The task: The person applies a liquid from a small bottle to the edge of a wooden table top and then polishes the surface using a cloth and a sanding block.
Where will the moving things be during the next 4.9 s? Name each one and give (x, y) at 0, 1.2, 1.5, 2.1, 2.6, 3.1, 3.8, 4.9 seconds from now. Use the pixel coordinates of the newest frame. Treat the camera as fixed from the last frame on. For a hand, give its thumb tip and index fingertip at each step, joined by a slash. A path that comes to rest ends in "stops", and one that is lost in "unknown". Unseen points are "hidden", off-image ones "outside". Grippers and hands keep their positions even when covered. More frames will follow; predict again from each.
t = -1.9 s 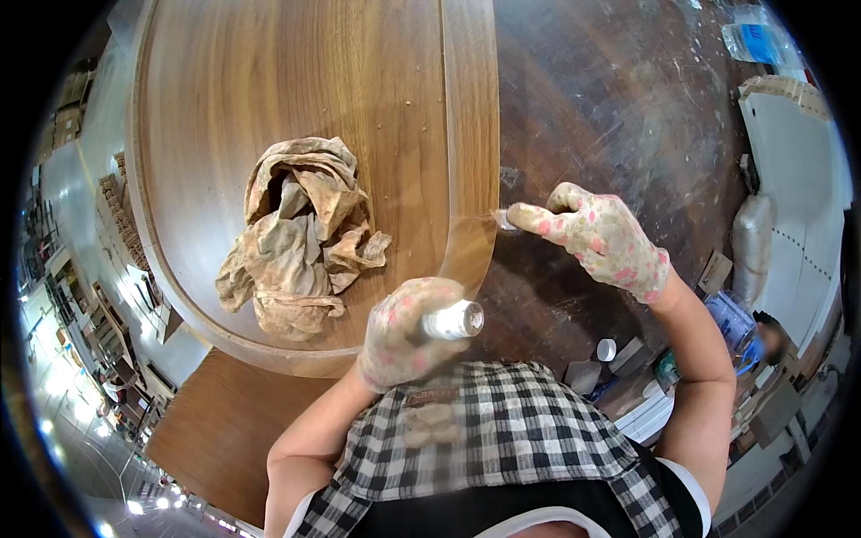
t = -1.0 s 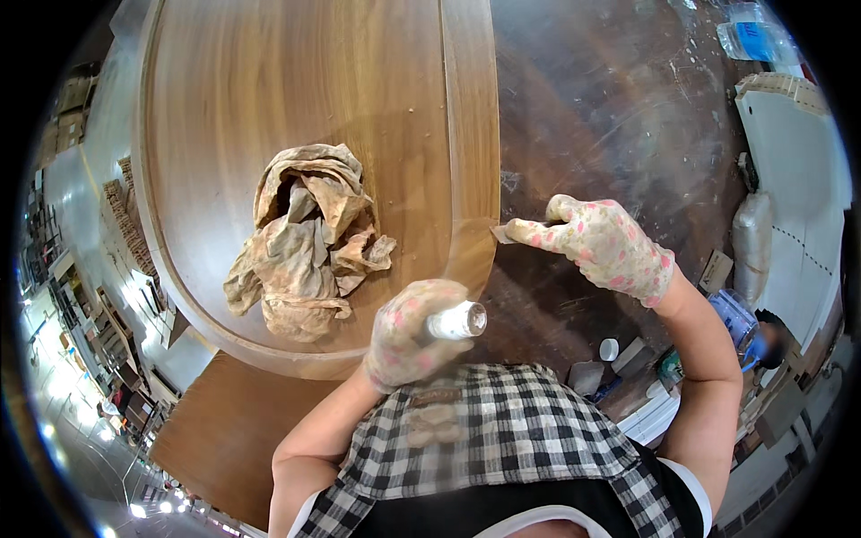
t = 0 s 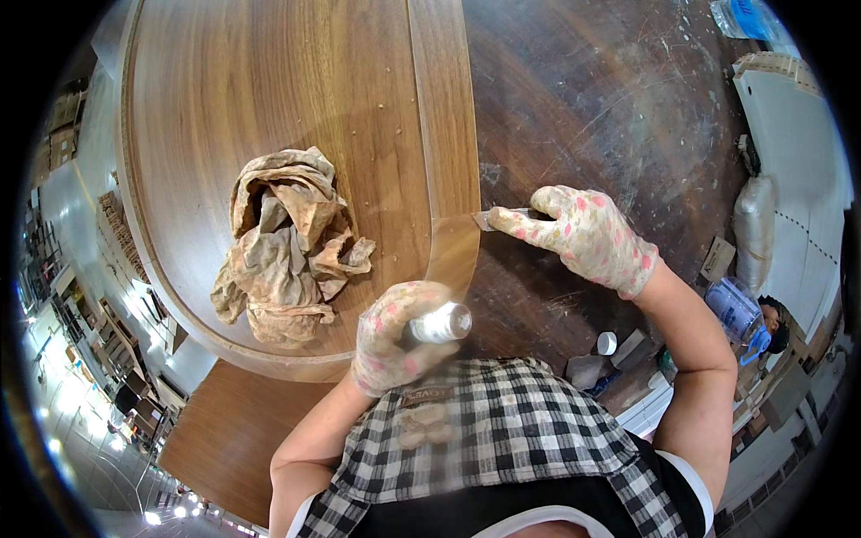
thin metal scraper blade: (486, 221) (491, 229) (490, 223) (470, 226) (474, 218) (467, 220) stops
right hand: (555, 225)/(495, 215) (554, 241)/(505, 224) (550, 238)/(504, 216) (534, 238)/(483, 222) (541, 236)/(485, 216) (531, 228)/(474, 210) (535, 233)/(478, 212) (518, 230)/(476, 206)

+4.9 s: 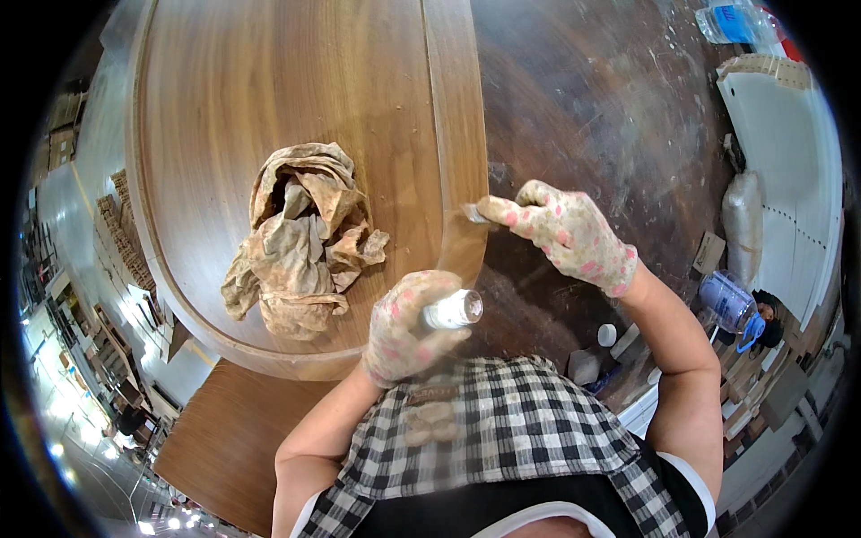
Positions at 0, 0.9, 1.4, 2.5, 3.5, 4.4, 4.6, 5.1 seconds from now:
small white bottle: (456, 309) (450, 308) (448, 308) (524, 355) (608, 381) (634, 317) (637, 312) (665, 301)
thin metal scraper blade: (475, 213) (488, 230) (503, 221) hidden (570, 371) (642, 341) (666, 324) (704, 319)
left hand: (470, 333)/(453, 287) (461, 329)/(446, 283) (461, 328)/(445, 282) (521, 361)/(514, 302) (594, 390)/(584, 299) (612, 310)/(616, 260) (621, 315)/(634, 271) (643, 300)/(673, 287)
right hand: (522, 227)/(484, 205) (537, 240)/(494, 224) (549, 239)/(511, 216) (580, 353)/(582, 327) (580, 365)/(564, 363) (630, 360)/(625, 349) (656, 341)/(654, 335) (675, 336)/(696, 323)

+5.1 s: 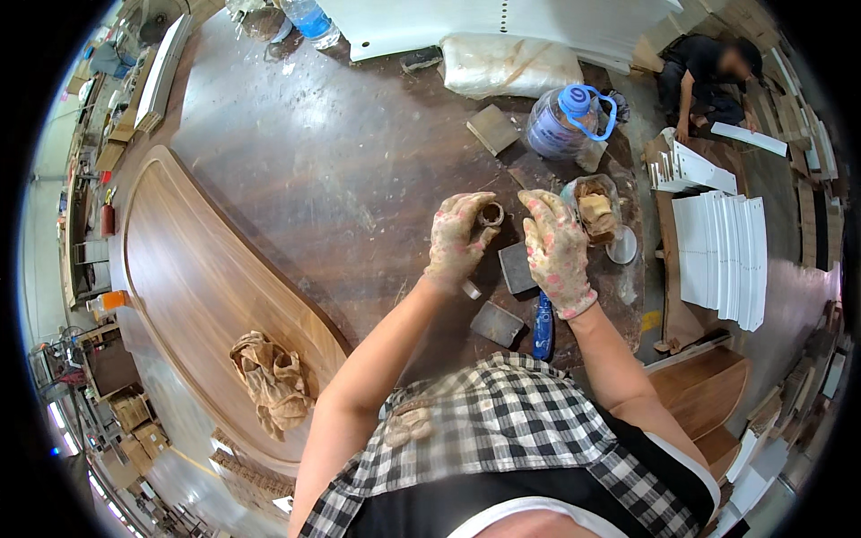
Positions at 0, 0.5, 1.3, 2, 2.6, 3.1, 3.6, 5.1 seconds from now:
oval wooden table top: (215, 299) (215, 299) (215, 299) (215, 299) (215, 299) (246, 322) (249, 308) (275, 308)
stained beige cloth: (272, 382) (272, 382) (271, 367) (269, 363) (333, 389) (375, 331) (372, 275) (441, 263)
small white bottle: (490, 215) (490, 216) (487, 217) (492, 207) (435, 289) stops
white bottle cap: (471, 289) (471, 289) (495, 207) (499, 197) (433, 294) stops
left hand: (492, 231)/(491, 197) (297, 325)/(284, 308) (298, 358)/(274, 350) (296, 357)/(281, 343) (319, 384)/(309, 365) (266, 441)/(255, 436) (275, 431)/(261, 435) (305, 396)/(306, 391)
right hand: (530, 224)/(526, 194) (536, 232)/(528, 213) (497, 217)/(496, 195) (505, 203)/(500, 185) (370, 360)/(340, 337) (365, 305)/(353, 288) (347, 233)/(351, 211) (413, 243)/(435, 198)

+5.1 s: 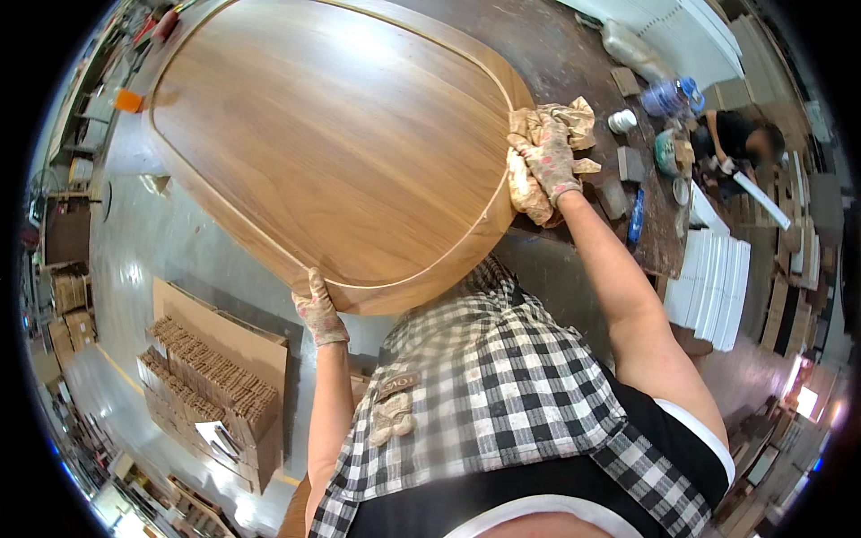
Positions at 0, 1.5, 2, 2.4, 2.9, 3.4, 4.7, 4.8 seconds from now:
oval wooden table top: (336, 141) (308, 144) (245, 145) stops
stained beige cloth: (545, 155) (425, 105) (321, 182) stops
small white bottle: (619, 122) (619, 122) (619, 122) (550, 131) (507, 183) (450, 259) (353, 339) (351, 350)
white bottle cap: (628, 118) (628, 118) (628, 118) (552, 128) (500, 187) (544, 164) stops
thin metal scraper blade: hidden hidden hidden (600, 131) (600, 131) hidden hidden (355, 308)
left hand: (311, 268)/(308, 267) (303, 279)/(289, 265) (430, 240)/(442, 222) (536, 146)/(536, 107) (492, 222)/(489, 187) (458, 285)/(457, 260) (406, 335)/(385, 312) (399, 345)/(381, 325)
right hand: (509, 138)/(539, 112) (407, 91)/(423, 57) (590, 124)/(594, 105) (594, 194)/(594, 179) (483, 197)/(486, 179) (564, 142)/(572, 137) (418, 250)/(404, 239) (397, 305)/(384, 300)

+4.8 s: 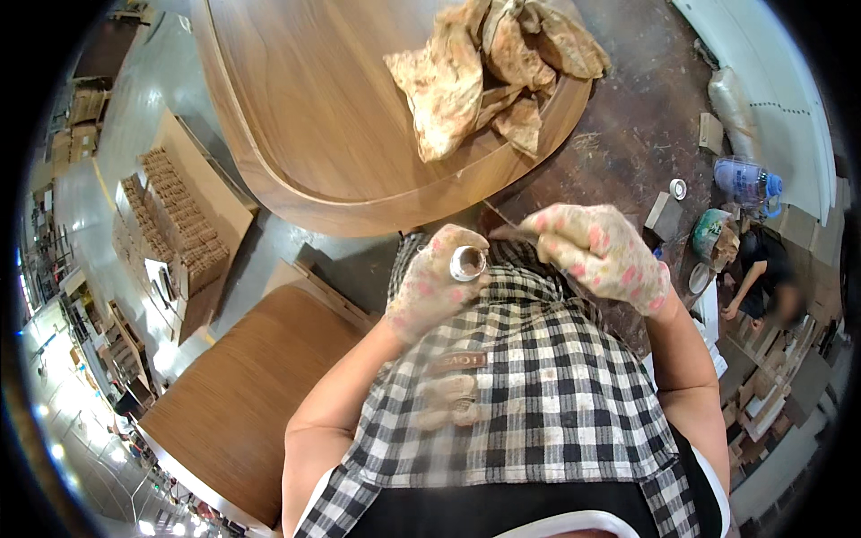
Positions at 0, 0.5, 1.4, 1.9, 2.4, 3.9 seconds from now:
small white bottle: (467, 264) (457, 272) (472, 266) (468, 269) (466, 269) (403, 60)
thin metal scraper blade: (503, 219) (477, 267) (483, 260) (487, 256) (486, 259) (461, 188)
left hand: (485, 277)/(481, 246) (470, 286)/(475, 263) (488, 298)/(480, 261) (476, 295)/(466, 259) (477, 295)/(462, 260) (444, 90)/(428, 57)
right hand: (549, 240)/(530, 226) (508, 276)/(497, 266) (501, 284)/(470, 268) (497, 273)/(487, 263) (493, 266)/(491, 260) (505, 217)/(471, 189)

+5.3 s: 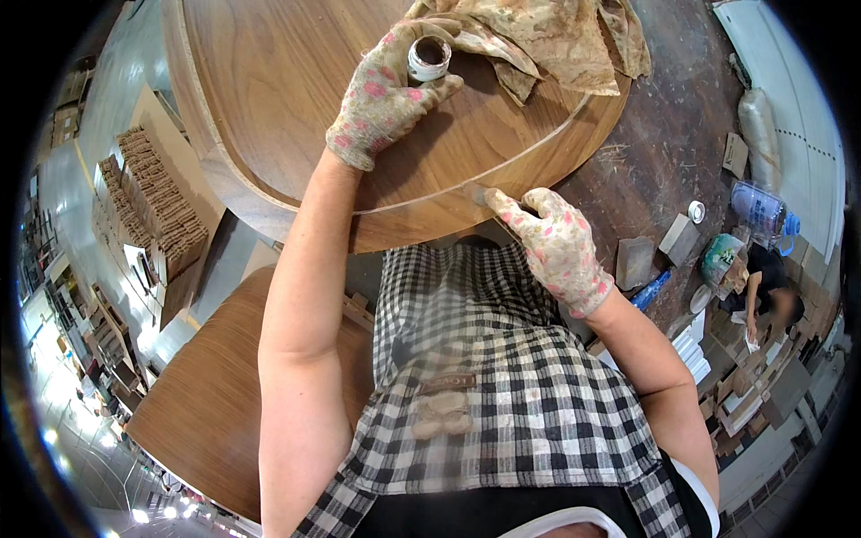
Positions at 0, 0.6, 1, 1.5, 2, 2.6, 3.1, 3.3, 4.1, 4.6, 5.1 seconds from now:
small white bottle: (428, 59) (427, 60) (427, 58) (432, 57) (401, 82) (465, 214) (451, 192) (466, 196) (475, 168) (634, 191) (679, 169)
thin metal scraper blade: (479, 195) (473, 207) (482, 195) (490, 191) (516, 178) (477, 222) (500, 230) (495, 211) (567, 234) (691, 201) (721, 200)
left hand: (460, 80)/(448, 37) (462, 78)/(450, 41) (464, 79)/(452, 40) (469, 78)/(454, 40) (449, 96)/(428, 54) (461, 222)/(476, 190) (437, 210)/(451, 175) (451, 210)/(466, 172) (485, 180)/(502, 143) (630, 219)/(651, 184) (671, 185)/(695, 162)
right hand: (521, 225)/(489, 192) (511, 238)/(482, 207) (523, 228)/(495, 196) (528, 227)/(500, 192) (552, 222)/(531, 178) (526, 247)/(496, 221) (538, 237)/(515, 218) (533, 235)/(510, 205) (603, 256)/(581, 224) (691, 233)/(693, 210) (723, 220)/(727, 217)

